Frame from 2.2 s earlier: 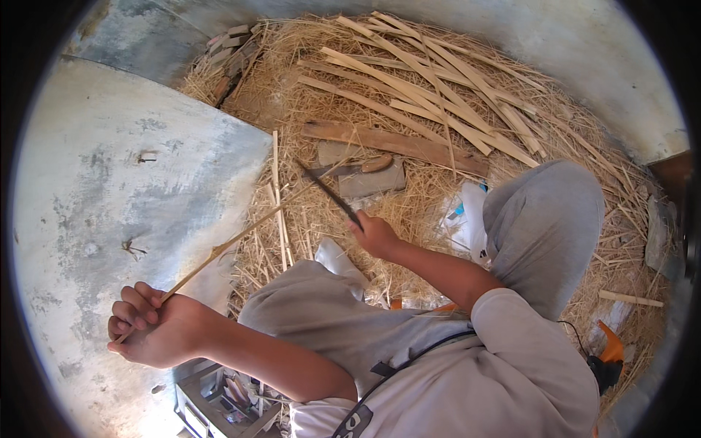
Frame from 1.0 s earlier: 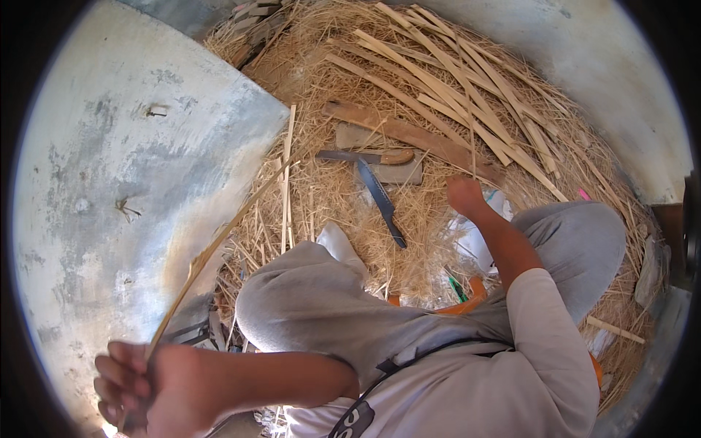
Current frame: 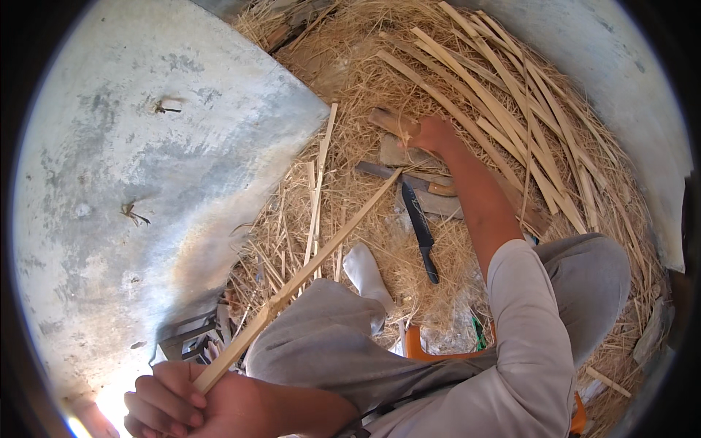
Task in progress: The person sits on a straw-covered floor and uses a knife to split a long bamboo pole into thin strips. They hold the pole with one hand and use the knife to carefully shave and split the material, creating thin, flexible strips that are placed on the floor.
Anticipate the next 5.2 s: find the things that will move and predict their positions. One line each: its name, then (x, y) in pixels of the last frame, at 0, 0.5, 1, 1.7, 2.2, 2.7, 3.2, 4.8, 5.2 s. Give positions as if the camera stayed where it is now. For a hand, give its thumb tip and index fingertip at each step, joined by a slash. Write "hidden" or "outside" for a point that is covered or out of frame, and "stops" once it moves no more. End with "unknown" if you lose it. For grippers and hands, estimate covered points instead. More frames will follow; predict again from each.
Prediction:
long bamboo strip: (294, 285) (297, 285) (287, 329) (258, 347) (260, 378) outside outside (462, 275) (480, 317)
blue utility knife: (507, 257) (507, 257) (507, 257) (507, 257) (499, 256) (601, 189) (570, 355) (482, 319) (537, 250)
left hand: (141, 434)/(156, 420) outside/(140, 435) outside/(149, 437) (130, 419)/(151, 416) outside unknown
right hand: (406, 149)/(425, 130) (407, 162)/(426, 144) (413, 177)/(428, 163) (517, 247)/(515, 239) (509, 253)/(507, 246) (600, 194)/(614, 165) (581, 261)/(517, 270) (478, 306)/(501, 273) (533, 232)/(543, 217)

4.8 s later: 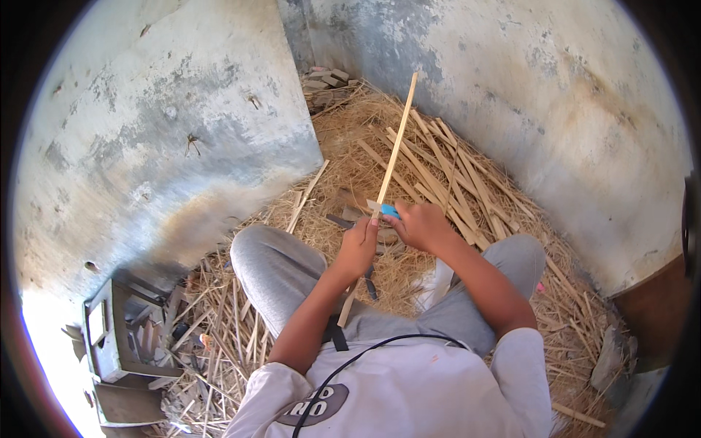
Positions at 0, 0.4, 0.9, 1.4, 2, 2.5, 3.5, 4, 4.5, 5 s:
long bamboo strip: (380, 200) (391, 226) (346, 235) (316, 209) (327, 207) (325, 212) (424, 237) (411, 251) (400, 237) (428, 246)
blue utility knife: (389, 210) (420, 192) (489, 159) (507, 201) (492, 186) (519, 210) (408, 277) (442, 229) (508, 252) (458, 270)
left hand: (375, 221)/(375, 232) (379, 247)/(379, 250) (297, 337)/(304, 324) (312, 319)/(302, 293) (306, 295)/(317, 281) (311, 299)/(319, 291) (383, 295)/(387, 285) (367, 312)/(370, 304) (349, 329)/(354, 319) (375, 335)/(380, 328)
right hand: (389, 219)/(404, 211) (422, 192)/(433, 195) (479, 157)/(479, 179) (499, 204)/(504, 215) (478, 197)/(485, 212) (511, 201)/(512, 218) (410, 286)/(422, 277) (455, 243)/(459, 241) (508, 255)/(502, 267) (458, 274)/(460, 282)

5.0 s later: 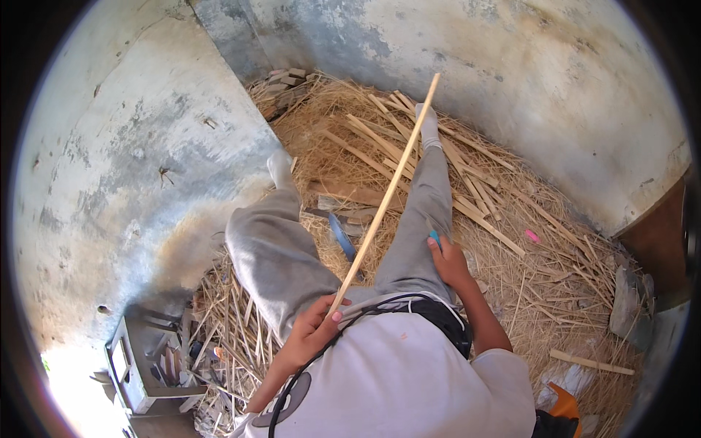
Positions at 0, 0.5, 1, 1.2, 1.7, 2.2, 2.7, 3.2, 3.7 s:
long bamboo strip: (378, 219) (389, 214) (405, 259) (404, 265) (408, 264) (378, 280) (367, 308) (349, 276) (366, 162)
blue utility knife: (434, 237) (433, 240) (440, 249) (427, 254) (423, 265) (424, 260) (424, 254) (515, 185) (381, 171)
left hand: (340, 315)/(347, 307) (347, 302)/(353, 299) (393, 279)/(388, 282) (398, 278)/(393, 284) (396, 284)/(389, 288) (339, 317)/(332, 315) (286, 379)/(279, 371) (281, 373)/(270, 365) (356, 274)/(349, 265)
right hand: (432, 241)/(438, 248) (431, 245)/(439, 252) (436, 258)/(440, 255) (427, 262)/(438, 260) (423, 268)/(437, 275) (426, 264)/(437, 270) (424, 261)/(435, 265) (502, 192)/(504, 201) (358, 180)/(362, 183)

